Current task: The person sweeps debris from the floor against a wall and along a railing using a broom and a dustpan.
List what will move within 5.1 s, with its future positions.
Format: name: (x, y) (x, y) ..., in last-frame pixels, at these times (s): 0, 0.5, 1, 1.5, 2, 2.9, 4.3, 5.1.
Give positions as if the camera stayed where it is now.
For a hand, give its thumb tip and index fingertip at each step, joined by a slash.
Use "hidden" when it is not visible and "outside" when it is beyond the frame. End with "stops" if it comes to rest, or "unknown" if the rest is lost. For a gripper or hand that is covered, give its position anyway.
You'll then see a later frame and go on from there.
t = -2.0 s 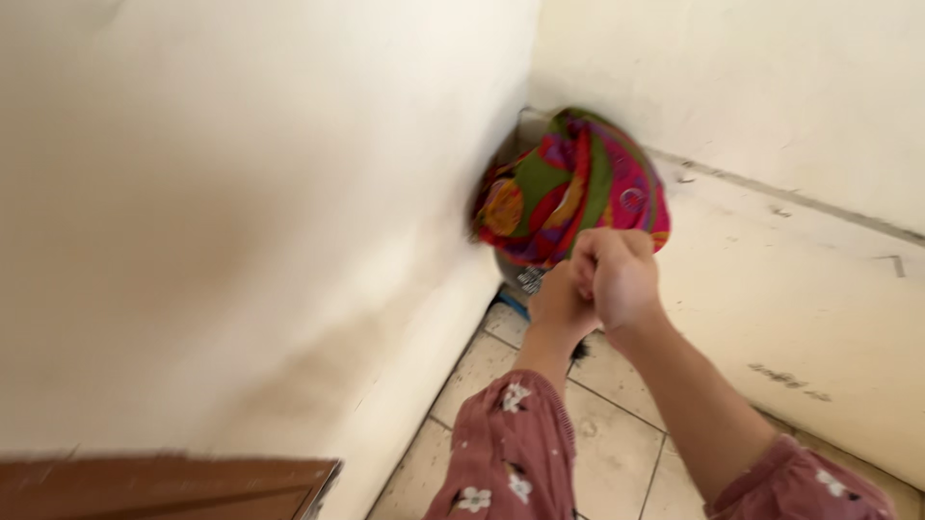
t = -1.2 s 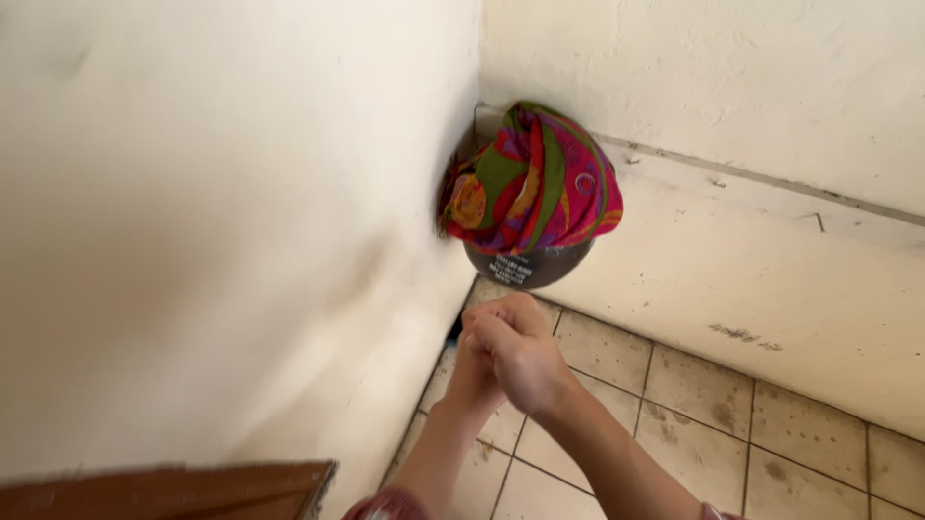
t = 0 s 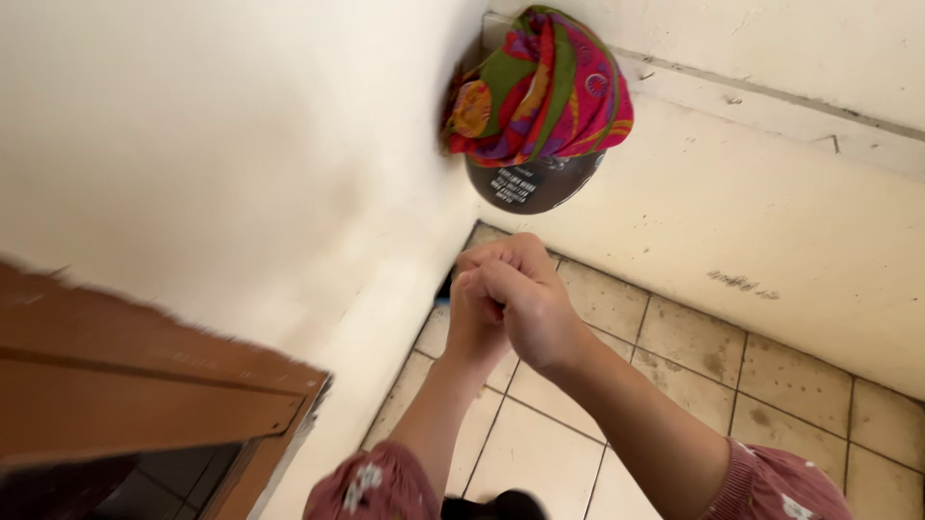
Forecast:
broom with blue head and wooden handle: (445, 293) (360, 390) (463, 234) (344, 361) (432, 301) (369, 347) (278, 393) (214, 434)
left hand: (526, 283)/(508, 295) (475, 305)/(463, 314) (464, 242)/(450, 269) (443, 308)/(431, 320) (470, 297)/(473, 306) (466, 323)/(457, 327) (406, 297)/(402, 280) (280, 401)/(289, 432)
right hand: (479, 283)/(508, 307) (390, 295)/(428, 319) (355, 252)/(389, 301) (365, 294)/(396, 316) (432, 218)/(447, 258) (390, 318)/(394, 344) (273, 276)/(325, 346) (132, 346)/(168, 424)

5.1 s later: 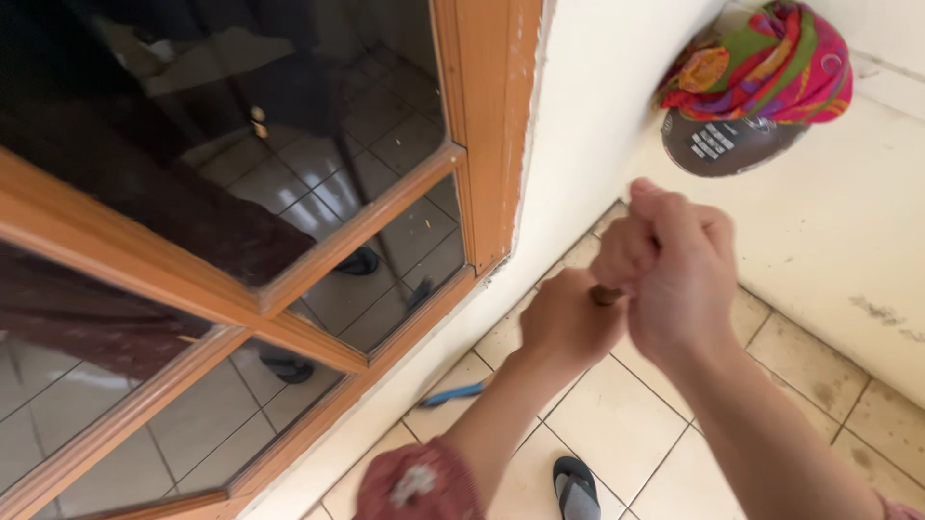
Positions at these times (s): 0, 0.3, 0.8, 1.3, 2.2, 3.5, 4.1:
broom with blue head and wooden handle: (600, 296) (571, 273) (654, 269) (570, 245) hidden (682, 200) (583, 297)
left hand: (620, 291)/(606, 323) (670, 239)/(658, 248) (642, 235)/(633, 248) (575, 253)/(569, 275) (592, 236)/(586, 231) (629, 203)/(624, 207) (576, 265)/(572, 271)
right hand: (644, 186)/(666, 260) (670, 162)/(672, 227) (630, 194)/(654, 222) (578, 163)/(614, 211) (561, 185)/(596, 218) (595, 153)/(613, 195) (556, 198)/(584, 247)

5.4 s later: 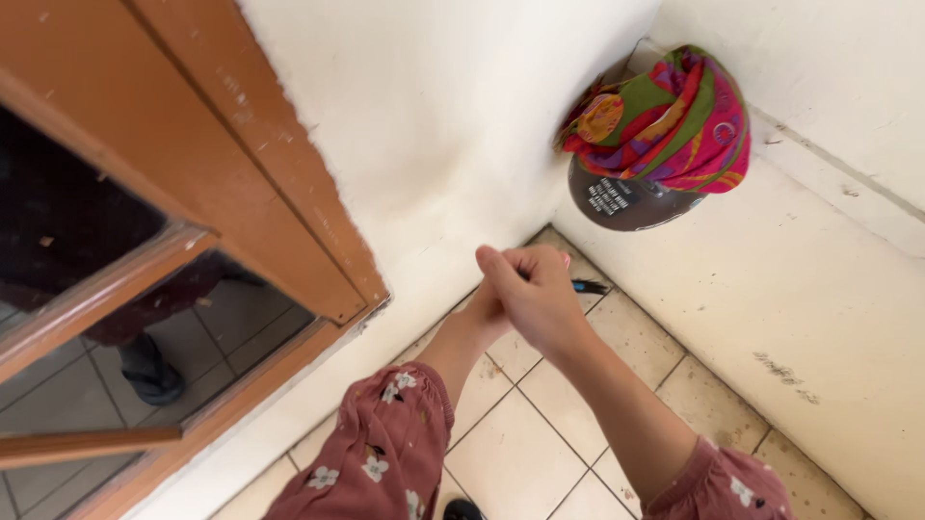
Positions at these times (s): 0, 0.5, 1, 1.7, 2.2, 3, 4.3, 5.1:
broom with blue head and wooden handle: (587, 287) (461, 349) (326, 414) (182, 491) (290, 470) (413, 446) hidden (242, 498)
left hand: (560, 272)/(561, 273) (501, 311)/(486, 307) (381, 348)/(371, 349) (353, 361)/(341, 384) (468, 360)/(463, 357) (400, 416)/(385, 422) (448, 357)/(445, 350) (315, 408)/(304, 408)
right hand: (486, 247)/(513, 294) (436, 256)/(470, 306) (273, 300)/(312, 355) (213, 278)/(236, 372) (375, 332)/(380, 389) (280, 403)/(314, 464) (328, 345)/(350, 404) (127, 393)/(189, 470)

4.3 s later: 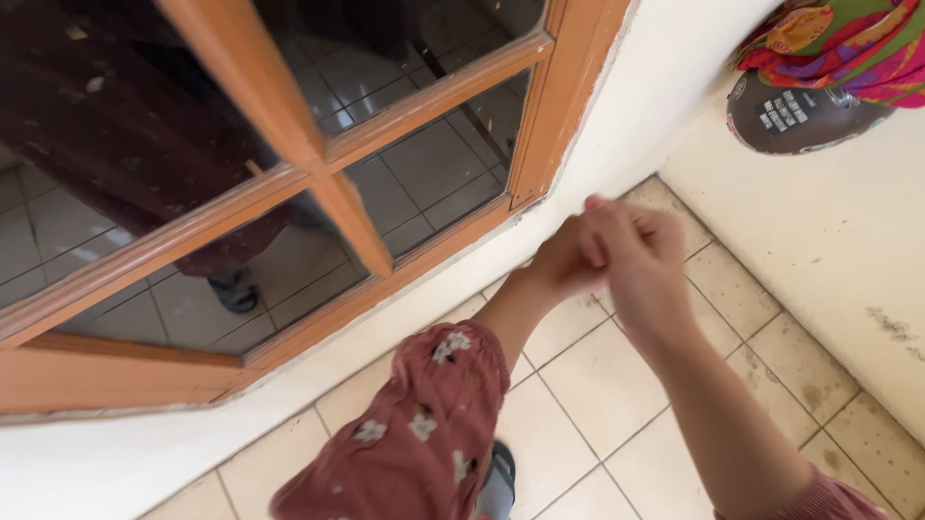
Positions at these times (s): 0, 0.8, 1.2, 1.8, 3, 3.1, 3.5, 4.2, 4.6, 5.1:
broom with blue head and wooden handle: hidden (498, 341) (552, 297) hidden (538, 332) (578, 295) (550, 306) (494, 330) (458, 345) (637, 267)
left hand: (626, 261)/(617, 258) (519, 291)/(508, 291) (613, 299)/(560, 346) (580, 259)/(577, 255) (643, 222)/(625, 237) (643, 232)/(638, 224) (578, 274)/(573, 267) (459, 340)/(449, 331) (588, 231)/(589, 221) (596, 247)/(587, 252)
right hand: (592, 205)/(606, 261) (466, 212)/(508, 286) (617, 159)/(648, 261) (507, 205)/(523, 271) (628, 71)/(642, 176) (625, 109)/(627, 201) (542, 213)/(562, 268) (409, 241)/(430, 322) (560, 80)/(579, 189) (557, 199)/(571, 260)

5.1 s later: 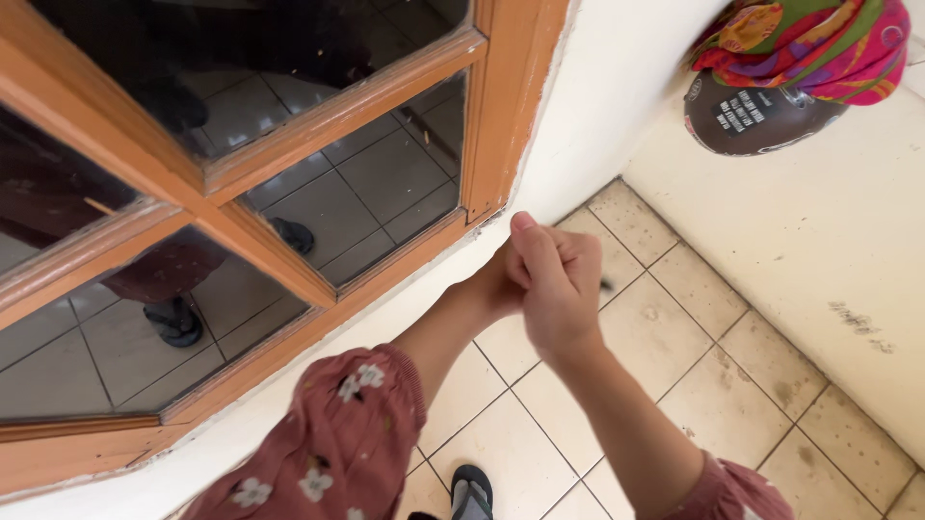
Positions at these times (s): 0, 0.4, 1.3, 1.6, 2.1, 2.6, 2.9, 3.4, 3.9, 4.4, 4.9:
broom with blue head and wooden handle: (606, 285) (435, 344) (498, 313) (569, 246) (475, 322) (341, 431) (470, 364) (456, 375) (442, 384) (420, 392) (440, 345)
left hand: (562, 259)/(553, 265) (479, 300)/(475, 296) (563, 251)/(568, 243) (515, 261)/(509, 258) (440, 322)/(438, 325) (489, 310)/(489, 298) (609, 260)/(597, 269) (560, 274)/(555, 263) (502, 301)/(494, 283) (597, 232)/(587, 240) (563, 301)/(546, 303)
right hand: (522, 221)/(539, 287) (435, 209)/(447, 293) (530, 126)/(532, 232) (473, 201)/(491, 260) (384, 245)/(408, 328) (468, 178)/(473, 276) (619, 98)/(612, 218) (487, 208)/(524, 280) (427, 226)/(473, 312) (624, 122)/(641, 227) (486, 259)/(500, 346)

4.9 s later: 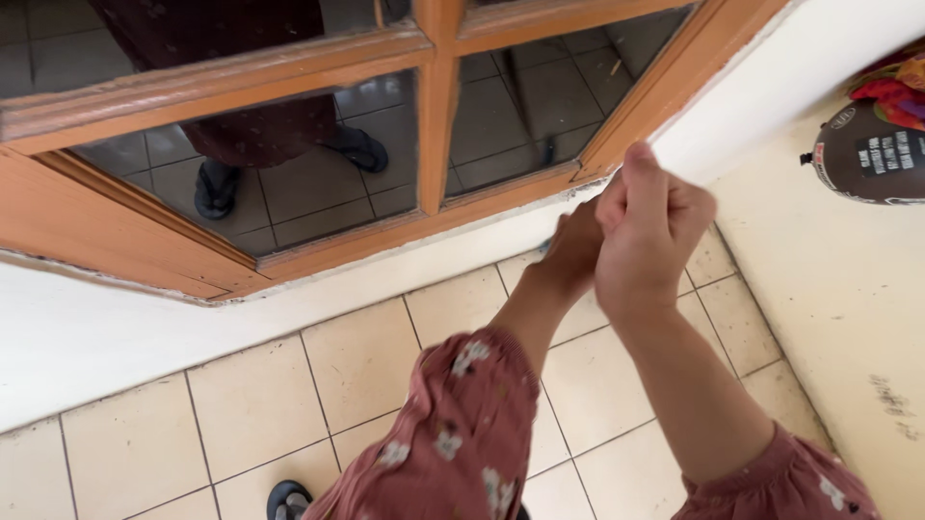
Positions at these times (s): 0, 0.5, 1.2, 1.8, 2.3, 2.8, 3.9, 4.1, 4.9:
broom with blue head and wooden handle: (548, 246) (467, 305) (420, 144) (348, 201) (302, 238) (428, 214) (2, 280) (79, 270) hidden
left hand: (662, 233)/(640, 237) (521, 228)/(510, 208) (492, 162)/(482, 180) (493, 190)/(482, 181) (433, 196)/(426, 203) (490, 167)/(486, 151) (222, 236)/(226, 234) (219, 190)/(231, 155) (211, 234)/(174, 239)
right hand: (642, 149)/(631, 232) (465, 147)/(479, 228) outside/(410, 86) (419, 100)/(437, 167) (396, 80)/(414, 157) (395, 18)/(415, 129) outside/(10, 212) outside outside/(37, 228)

